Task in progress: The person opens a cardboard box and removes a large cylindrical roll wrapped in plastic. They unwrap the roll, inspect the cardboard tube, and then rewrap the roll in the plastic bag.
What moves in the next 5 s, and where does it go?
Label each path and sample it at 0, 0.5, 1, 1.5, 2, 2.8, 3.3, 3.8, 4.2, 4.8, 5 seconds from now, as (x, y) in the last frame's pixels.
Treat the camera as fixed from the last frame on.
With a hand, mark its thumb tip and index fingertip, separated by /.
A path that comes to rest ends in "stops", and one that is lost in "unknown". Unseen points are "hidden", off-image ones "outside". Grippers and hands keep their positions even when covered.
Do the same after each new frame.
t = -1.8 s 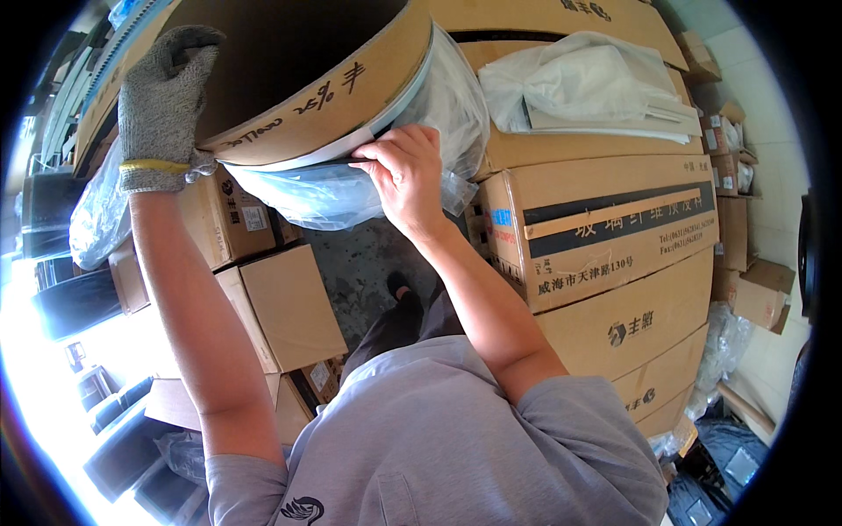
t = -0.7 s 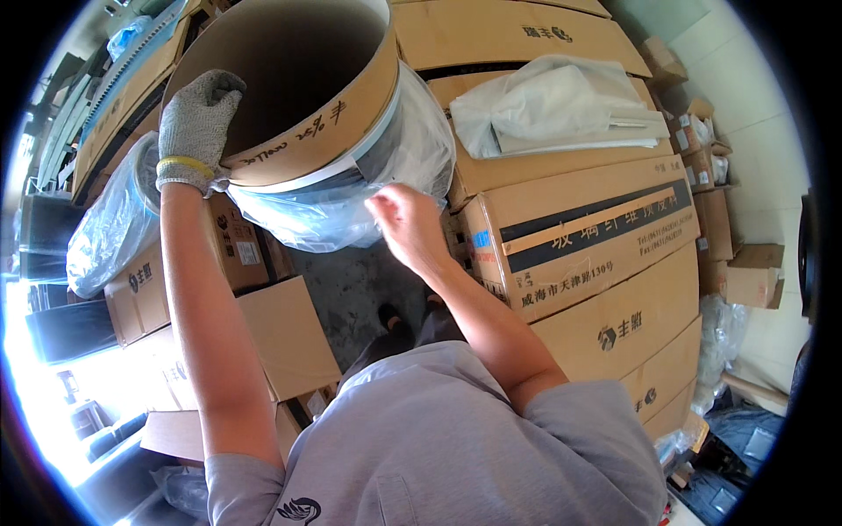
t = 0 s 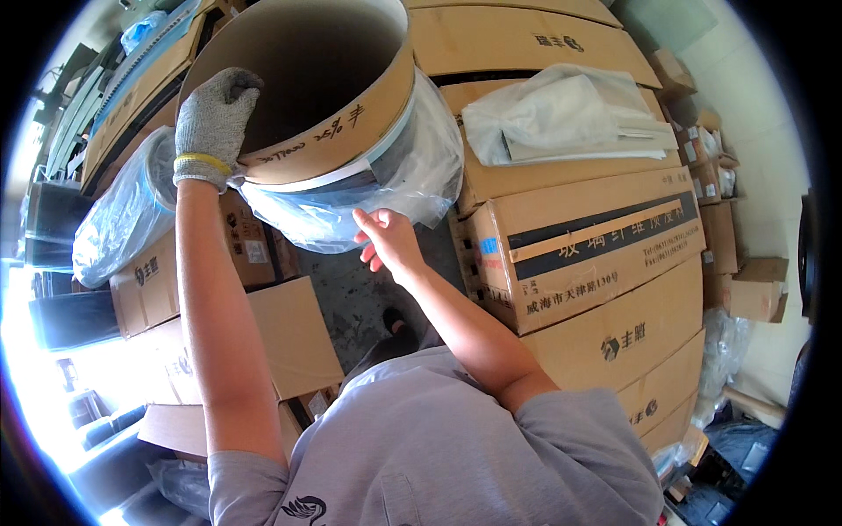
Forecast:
right hand: (356, 212)/(359, 228) (357, 190)/(347, 203) (337, 195)/(322, 206) (369, 149)/(352, 160) (379, 173)/(378, 169) (366, 193)/(376, 180) (362, 186)/(365, 181) (360, 180)/(367, 178) (438, 163)/(449, 168) (384, 176)/(384, 189) (379, 166)/(374, 178)

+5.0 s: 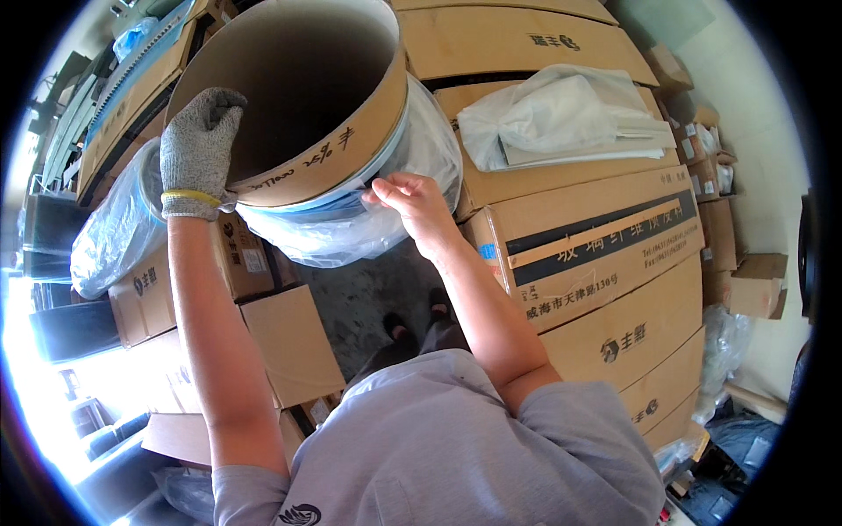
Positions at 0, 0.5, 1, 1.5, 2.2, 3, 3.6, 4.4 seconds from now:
left hand: (236, 109)/(236, 101) (230, 116)/(230, 105) (230, 117)/(229, 105) (224, 122)/(225, 107) (228, 122)/(228, 108) (226, 129)/(226, 112) stops
right hand: (373, 184)/(368, 196) (392, 177)/(383, 161) (391, 177)/(383, 163) (393, 176)/(383, 163) (393, 183)/(383, 178) (389, 183)/(390, 182) (388, 184)/(391, 182) (389, 181)/(383, 174)

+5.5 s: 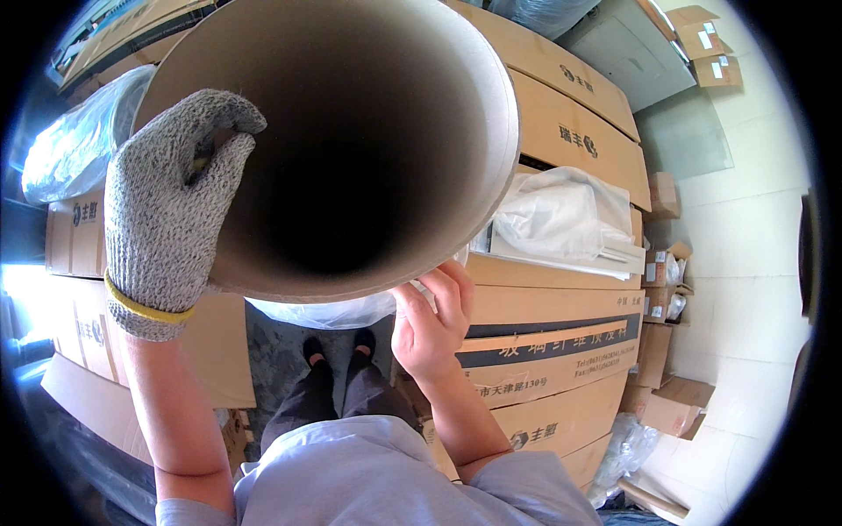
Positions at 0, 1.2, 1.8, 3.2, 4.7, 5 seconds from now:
left hand: (237, 138)/(244, 120) (219, 139)/(225, 116) (223, 128)/(225, 106) (143, 301)/(167, 238) (357, 366)/(351, 358) (369, 331)/(363, 324)
right hand: (395, 291)/(393, 276) (387, 295)/(392, 278) (397, 301)/(406, 290) (356, 377)/(378, 389) (380, 351)/(397, 349) (400, 374)/(432, 368)

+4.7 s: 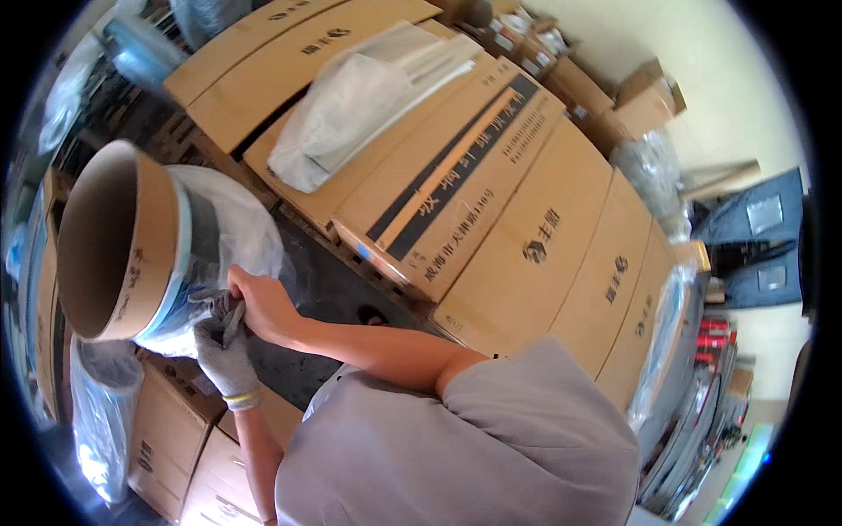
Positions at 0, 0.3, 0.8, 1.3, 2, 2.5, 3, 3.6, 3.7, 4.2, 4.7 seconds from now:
large clear plastic bag: (237, 243) (237, 243) (237, 243) (237, 243) (237, 243) (237, 243) (237, 243) (237, 243) (237, 243) (237, 243) (239, 276)
left hand: (233, 321)/(226, 320) (232, 298)/(227, 297) (238, 300)/(239, 293) (248, 288)/(247, 281) (267, 290)/(260, 276) (315, 289)/(312, 275) (271, 256)/(269, 251) (285, 288)/(293, 280) (289, 287)/(286, 274) (314, 284)/(306, 274) (245, 306)/(244, 309)
right hand: (244, 301)/(241, 289) (246, 299)/(242, 276) (248, 256)/(231, 282) (256, 253)/(237, 257) (191, 268)/(172, 257) (242, 202)/(203, 226) (256, 243)/(262, 248) (256, 217)/(245, 229) (249, 213)/(239, 226) (291, 289)/(282, 275) (313, 307)/(313, 294)

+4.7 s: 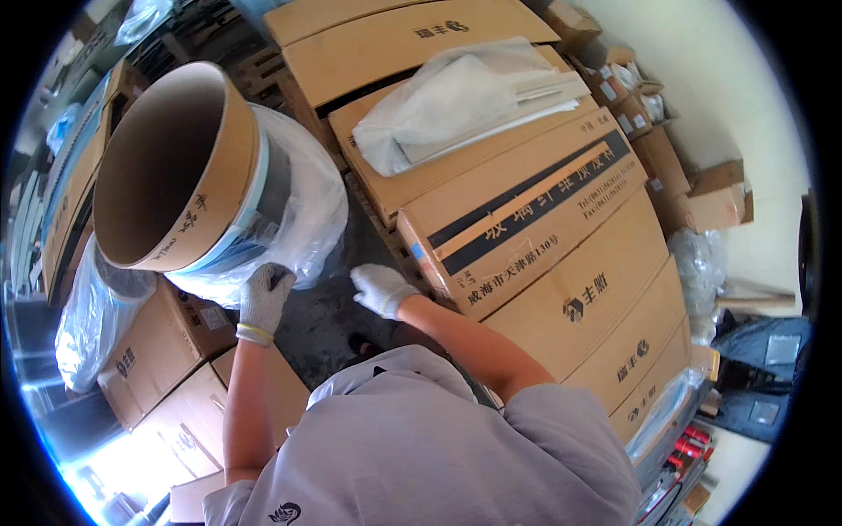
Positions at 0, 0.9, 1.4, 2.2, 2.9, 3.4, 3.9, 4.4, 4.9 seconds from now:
large clear plastic bag: (287, 237) (219, 207) (180, 185) (133, 185) (158, 177) (159, 147) (179, 150) (81, 161) (120, 182)
left hand: (290, 277)/(287, 279) (70, 285)/(73, 286) (93, 279)/(45, 231) (88, 394)/(64, 360) (88, 285)/(78, 277) (18, 272)/(22, 271) (101, 270)/(108, 255) unknown
right hand: (356, 296)/(360, 284) outside (155, 79)/(118, 76) outside outside outside outside unknown

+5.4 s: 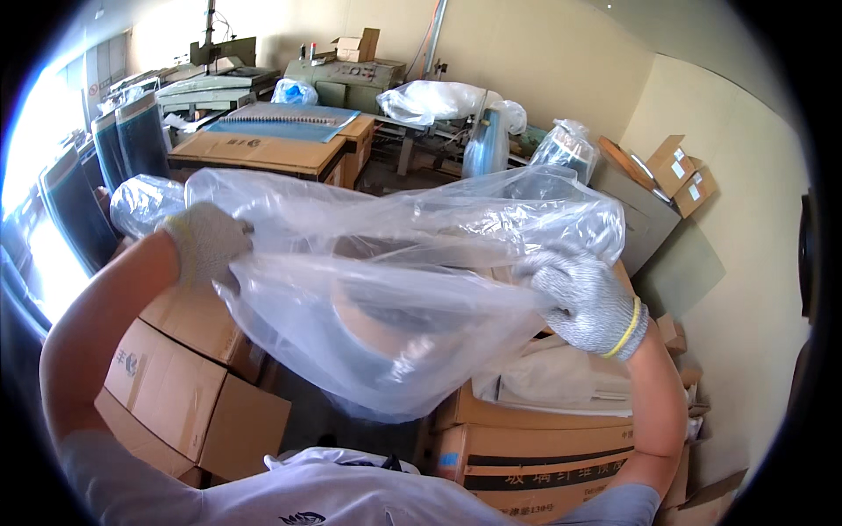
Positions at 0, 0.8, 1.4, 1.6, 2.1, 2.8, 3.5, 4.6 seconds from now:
large clear plastic bag: (401, 276) (367, 200) (345, 194) (327, 172) (336, 187) (331, 188) (367, 192) (360, 188)
left hand: (228, 294)/(235, 253) (187, 139)/(198, 116) (237, 110)/(244, 105) (225, 97)/(229, 95) (201, 106)/(210, 97) (201, 114)/(206, 106) (197, 117)/(204, 108) (201, 105)/(216, 95)
right hand: (544, 308)/(525, 280) (501, 194)/(545, 87) (420, 113)/(422, 106) (406, 82)/(409, 74) (424, 195)/(455, 176) (381, 65)/(391, 59) (591, 159)/(589, 158) (373, 154)/(391, 82)

